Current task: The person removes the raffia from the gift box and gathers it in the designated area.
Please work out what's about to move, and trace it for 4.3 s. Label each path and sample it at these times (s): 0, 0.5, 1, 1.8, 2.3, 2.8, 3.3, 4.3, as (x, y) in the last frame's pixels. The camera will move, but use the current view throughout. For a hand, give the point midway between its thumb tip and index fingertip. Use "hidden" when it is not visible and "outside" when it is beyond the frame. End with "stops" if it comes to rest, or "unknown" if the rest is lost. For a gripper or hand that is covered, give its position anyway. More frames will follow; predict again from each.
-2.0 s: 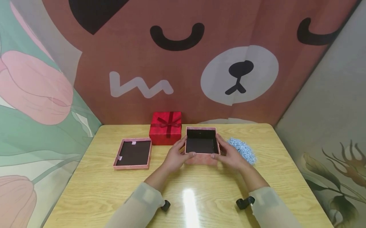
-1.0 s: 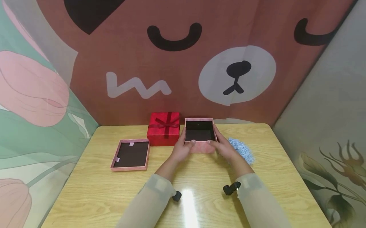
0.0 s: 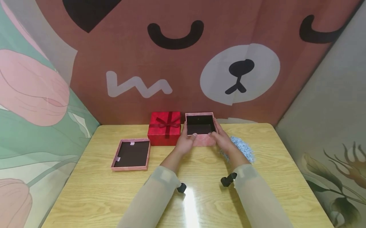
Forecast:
left hand: (192, 127) (192, 127) (191, 124) (181, 125) (170, 126) (160, 126) (154, 128) (155, 130)
right hand: (214, 126) (214, 126) (215, 126) (199, 127) (182, 133) (178, 135) (176, 134) (176, 130)

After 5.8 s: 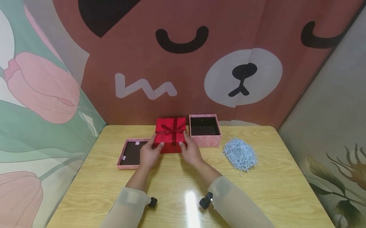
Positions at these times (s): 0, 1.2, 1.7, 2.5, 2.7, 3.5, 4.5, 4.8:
red gift box base: (170, 148) (170, 159) (170, 167) (174, 176) (176, 177) (189, 174) (194, 169) (194, 169)
red lid with ribbon bow: (170, 131) (172, 143) (172, 150) (176, 157) (178, 158) (191, 155) (195, 154) (195, 154)
left hand: (161, 138) (161, 151) (161, 159) (164, 168) (167, 168) (179, 166) (183, 163) (183, 162)
right hand: (183, 136) (185, 149) (186, 157) (191, 167) (193, 167) (206, 166) (211, 162) (209, 162)

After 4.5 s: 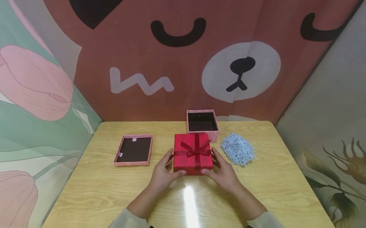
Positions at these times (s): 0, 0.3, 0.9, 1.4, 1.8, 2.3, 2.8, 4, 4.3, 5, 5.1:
red lid with ribbon bow: (193, 151) (193, 151) (193, 149) (192, 145) (189, 144) (181, 141) (173, 141) (151, 146) (146, 150) (136, 160) (134, 162)
left hand: (181, 160) (181, 159) (181, 156) (179, 152) (176, 152) (167, 151) (158, 153) (136, 162) (130, 168) (118, 175) (116, 176)
right hand: (209, 158) (207, 158) (207, 156) (207, 151) (205, 151) (199, 151) (192, 149) (172, 163) (166, 169) (156, 176) (155, 178)

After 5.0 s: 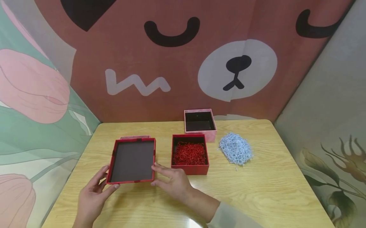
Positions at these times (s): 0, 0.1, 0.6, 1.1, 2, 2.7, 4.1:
red lid with ribbon bow: (133, 161) (131, 163) (123, 172) (119, 182) (117, 187) stops
left hand: (114, 176) (113, 178) (105, 187) (100, 196) (100, 201) (101, 202) (115, 176)
right hand: (153, 177) (151, 179) (143, 187) (137, 195) (135, 199) (137, 202) (156, 176)

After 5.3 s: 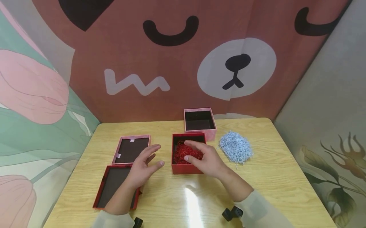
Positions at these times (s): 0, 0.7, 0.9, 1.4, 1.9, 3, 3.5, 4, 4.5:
red raffia bunch: (186, 153) (186, 153) (186, 153) (186, 153) (180, 153) stops
left hand: (164, 155) (178, 154) stops
right hand: (186, 151) (190, 147) (189, 148) (187, 152) (186, 153) (178, 154) (181, 159) stops

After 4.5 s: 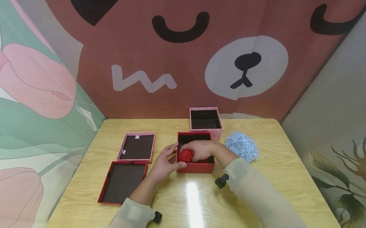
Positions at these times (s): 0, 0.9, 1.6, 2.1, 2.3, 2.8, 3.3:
red raffia bunch: (187, 156) (198, 152) (208, 151) (219, 156) (223, 159) (229, 169) (230, 176)
right hand: (187, 161) (194, 151) (205, 149) (216, 155) (219, 157) (226, 166) (228, 173)

